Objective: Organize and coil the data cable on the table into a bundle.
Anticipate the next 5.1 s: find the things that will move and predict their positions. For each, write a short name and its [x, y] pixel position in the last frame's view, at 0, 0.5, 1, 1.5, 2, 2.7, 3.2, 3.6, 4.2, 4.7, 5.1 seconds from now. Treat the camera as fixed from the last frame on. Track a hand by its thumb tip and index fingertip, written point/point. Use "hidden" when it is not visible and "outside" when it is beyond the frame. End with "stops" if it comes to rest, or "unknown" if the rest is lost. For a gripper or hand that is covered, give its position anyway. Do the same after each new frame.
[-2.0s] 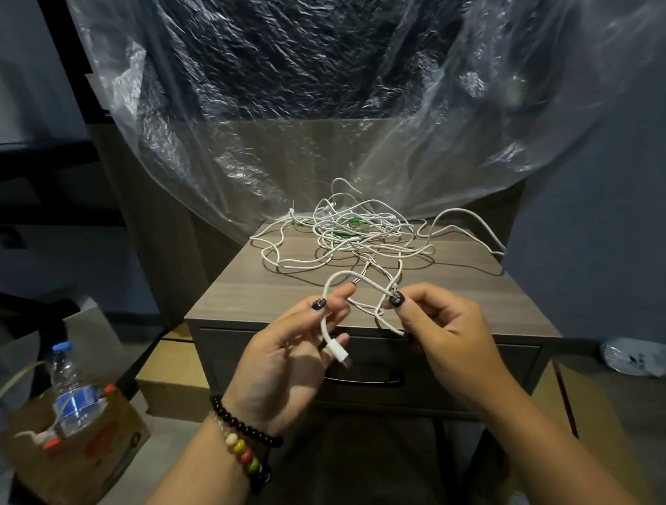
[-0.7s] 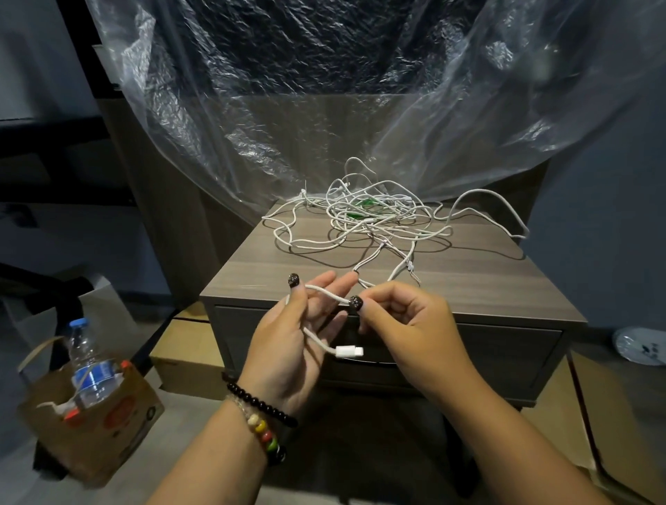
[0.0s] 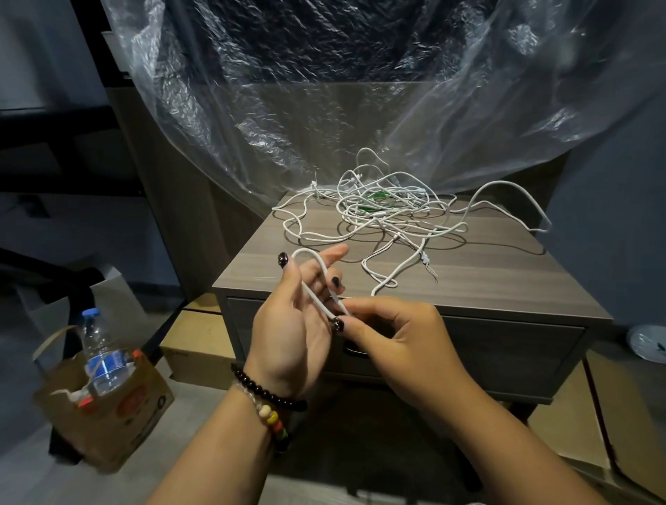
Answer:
white data cable: [316, 273] [332, 325] [341, 333] [359, 359] [340, 343] [347, 347] [353, 335] [351, 345] [342, 336] [330, 326] [334, 289]
tangle of thin white cables: [383, 206] [383, 211] [387, 209] [389, 210] [372, 201] [381, 201] [374, 203] [383, 206] [376, 200] [357, 200] [375, 210]
left hand: [292, 256]/[346, 252] [286, 261]/[303, 276] [316, 257]/[325, 272] [341, 272]/[352, 291] [320, 268]/[329, 281] [326, 273]/[339, 285] [333, 259]/[344, 274] [332, 265]/[345, 281] [320, 263]/[333, 276] [308, 253]/[324, 267] [330, 242]/[354, 272]
right hand: [339, 320]/[329, 300] [416, 262]/[433, 256] [497, 235]/[482, 243] [520, 270]/[524, 264] [402, 249]/[383, 248] [433, 136]/[423, 133] [416, 191]/[410, 185] [477, 259]/[483, 254] [432, 153]/[429, 158] [381, 187]/[368, 179] [384, 326]/[351, 319]

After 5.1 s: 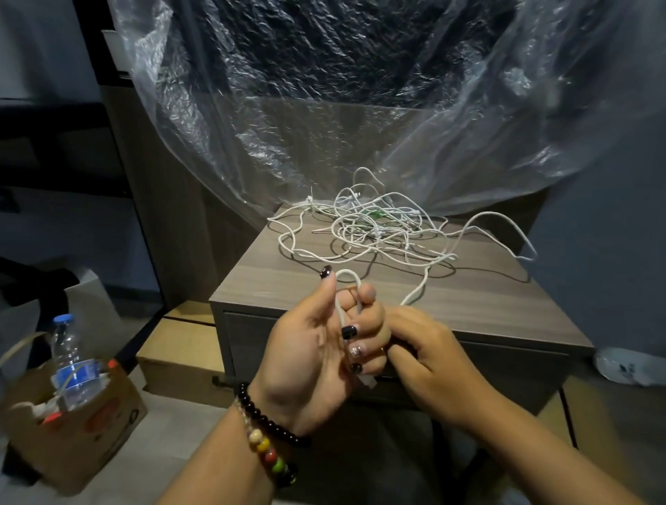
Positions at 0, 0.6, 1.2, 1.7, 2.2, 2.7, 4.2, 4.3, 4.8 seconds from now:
white data cable: [344, 312] [270, 374] [359, 374] [366, 360] [332, 308] [341, 309] [359, 274] [359, 276] [348, 316]
left hand: [347, 267]/[372, 299] [247, 282]/[279, 301] [359, 316]/[388, 345] [374, 338]/[369, 373] [330, 304]/[331, 326] [334, 310]/[331, 325] [331, 273]/[345, 288] [348, 286]/[351, 293] [326, 318]/[345, 326]
right hand: [388, 349]/[357, 341] [389, 355]/[385, 355] [388, 335]/[390, 331] [391, 333]/[394, 328] [427, 293]/[422, 290] [444, 228]/[444, 225] [446, 298]/[436, 291] [448, 317]/[436, 300] [413, 402]/[392, 388]

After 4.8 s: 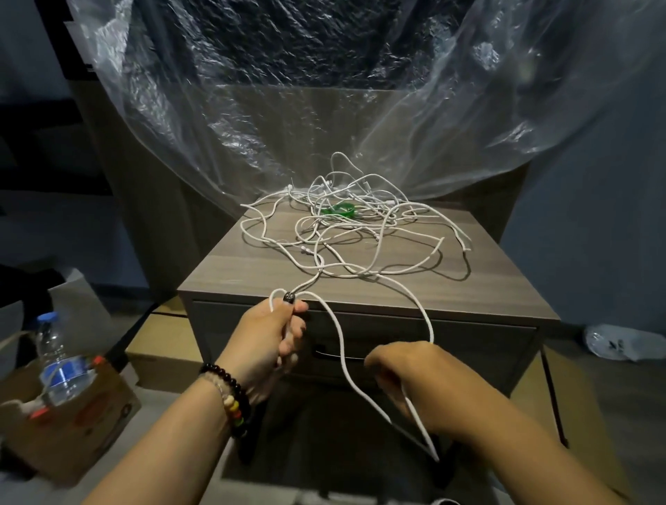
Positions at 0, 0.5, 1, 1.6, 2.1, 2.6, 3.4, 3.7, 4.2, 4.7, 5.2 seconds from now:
white data cable: [312, 298] [275, 307] [292, 283] [313, 344] [312, 335] [266, 320] [344, 368] [357, 366] [353, 405] [359, 357] [285, 305]
left hand: [291, 301]/[309, 309] [277, 283]/[291, 311] [286, 288]/[295, 297] [319, 316]/[349, 329] [311, 306]/[334, 324] [263, 280]/[275, 296] [356, 346]/[367, 376] [361, 333]/[383, 377] [382, 392]/[403, 426] [369, 369]/[372, 379] [295, 307]/[295, 315]
right hand: [377, 379]/[357, 367] [430, 392]/[365, 343] [366, 336]/[353, 356] [337, 368]/[318, 356] [323, 379]/[310, 374] [364, 377]/[351, 378] [364, 360]/[365, 352] [378, 365]/[373, 342] [394, 382]/[363, 343] [400, 355]/[383, 343] [426, 324]/[417, 325]

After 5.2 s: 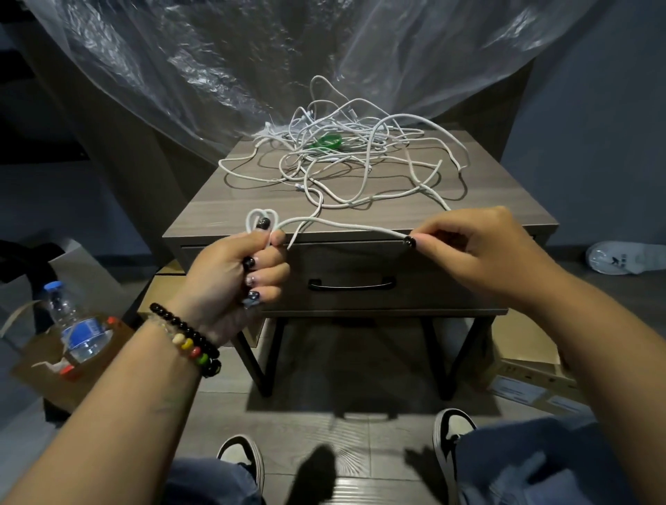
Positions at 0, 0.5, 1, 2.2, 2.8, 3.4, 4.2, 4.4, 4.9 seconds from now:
white data cable: [265, 231] [293, 265] [291, 255] [298, 294] [326, 275] [340, 283] [334, 274] [270, 226] [279, 272]
left hand: [275, 233]/[276, 240] [296, 228]/[314, 253] [315, 239]/[309, 244] [314, 246]/[316, 276] [338, 257]/[353, 290] [354, 289]/[352, 315] [343, 287]/[350, 300] [294, 239]/[299, 244] [288, 233]/[305, 260]
right hand: [414, 237]/[406, 241] [356, 265]/[349, 261] [331, 315]/[327, 307] [355, 281]/[355, 278] [352, 276]/[358, 275] [395, 278]/[368, 279] [358, 252]/[349, 260] [382, 232]/[370, 237] [344, 255]/[319, 237]

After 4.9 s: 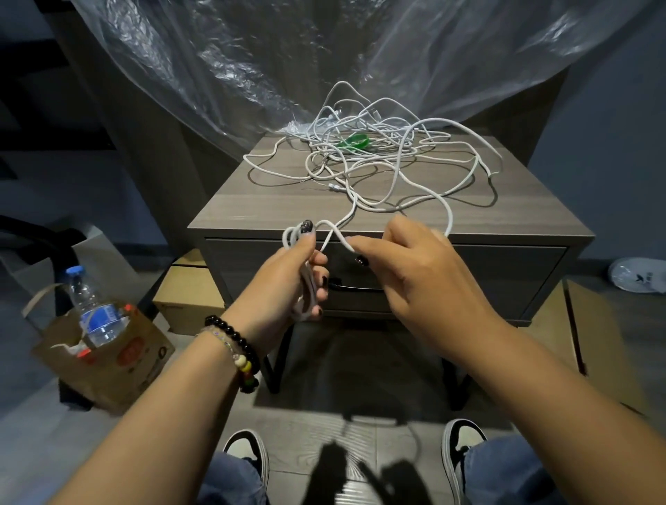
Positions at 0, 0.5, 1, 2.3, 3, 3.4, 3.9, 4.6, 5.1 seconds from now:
white data cable: [305, 269] [320, 272] [283, 243] [327, 299] [353, 294] [318, 256] [280, 291] [267, 258] [258, 265]
left hand: [315, 230]/[331, 258] [334, 246]/[345, 276] [278, 225]/[308, 227] [334, 252]/[353, 293] [377, 294]/[395, 328] [332, 250]/[337, 278] [301, 272]/[310, 308] [282, 248]/[280, 291] [274, 252]/[280, 285]
right hand: [373, 255]/[347, 236] [359, 317]/[339, 287] [354, 324]/[319, 299] [370, 286]/[382, 278] [385, 287]/[382, 290] [363, 264]/[356, 271] [324, 254]/[328, 256] [329, 261]/[324, 262] [330, 261]/[322, 262]

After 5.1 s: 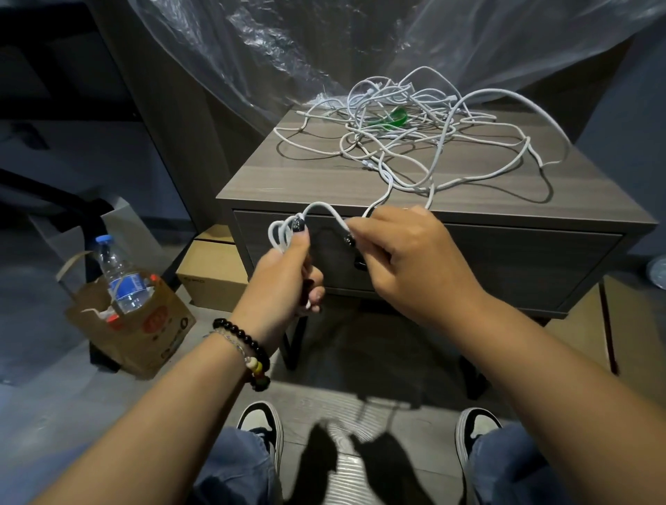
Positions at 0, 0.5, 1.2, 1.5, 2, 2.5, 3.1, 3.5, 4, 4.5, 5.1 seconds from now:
white data cable: [289, 237] [293, 254] [272, 227] [274, 197] [329, 223] [298, 209] [382, 254] [372, 253] [342, 240] [310, 201] [319, 169]
tangle of thin white cables: [392, 123] [392, 123] [392, 123] [392, 123] [392, 123] [400, 131] [402, 135] [401, 132] [388, 130] [386, 124] [386, 115]
left hand: [305, 225]/[310, 259] [323, 230]/[320, 241] [246, 188]/[285, 202] [238, 145]/[291, 169] [324, 184]/[352, 236] [291, 177]/[321, 204] [424, 280]/[424, 282] [410, 279]/[402, 284] [366, 261]/[354, 267] [349, 212]/[338, 222] [356, 183]/[364, 198]
right hand: [365, 236]/[356, 237] [338, 273]/[324, 274] [336, 268]/[315, 250] [349, 236]/[335, 228] [428, 204]/[419, 197] [406, 223]/[400, 214] [414, 219]/[406, 206] [408, 214]/[394, 192] [389, 207]/[384, 187] [398, 189]/[378, 174] [393, 153]/[370, 140]

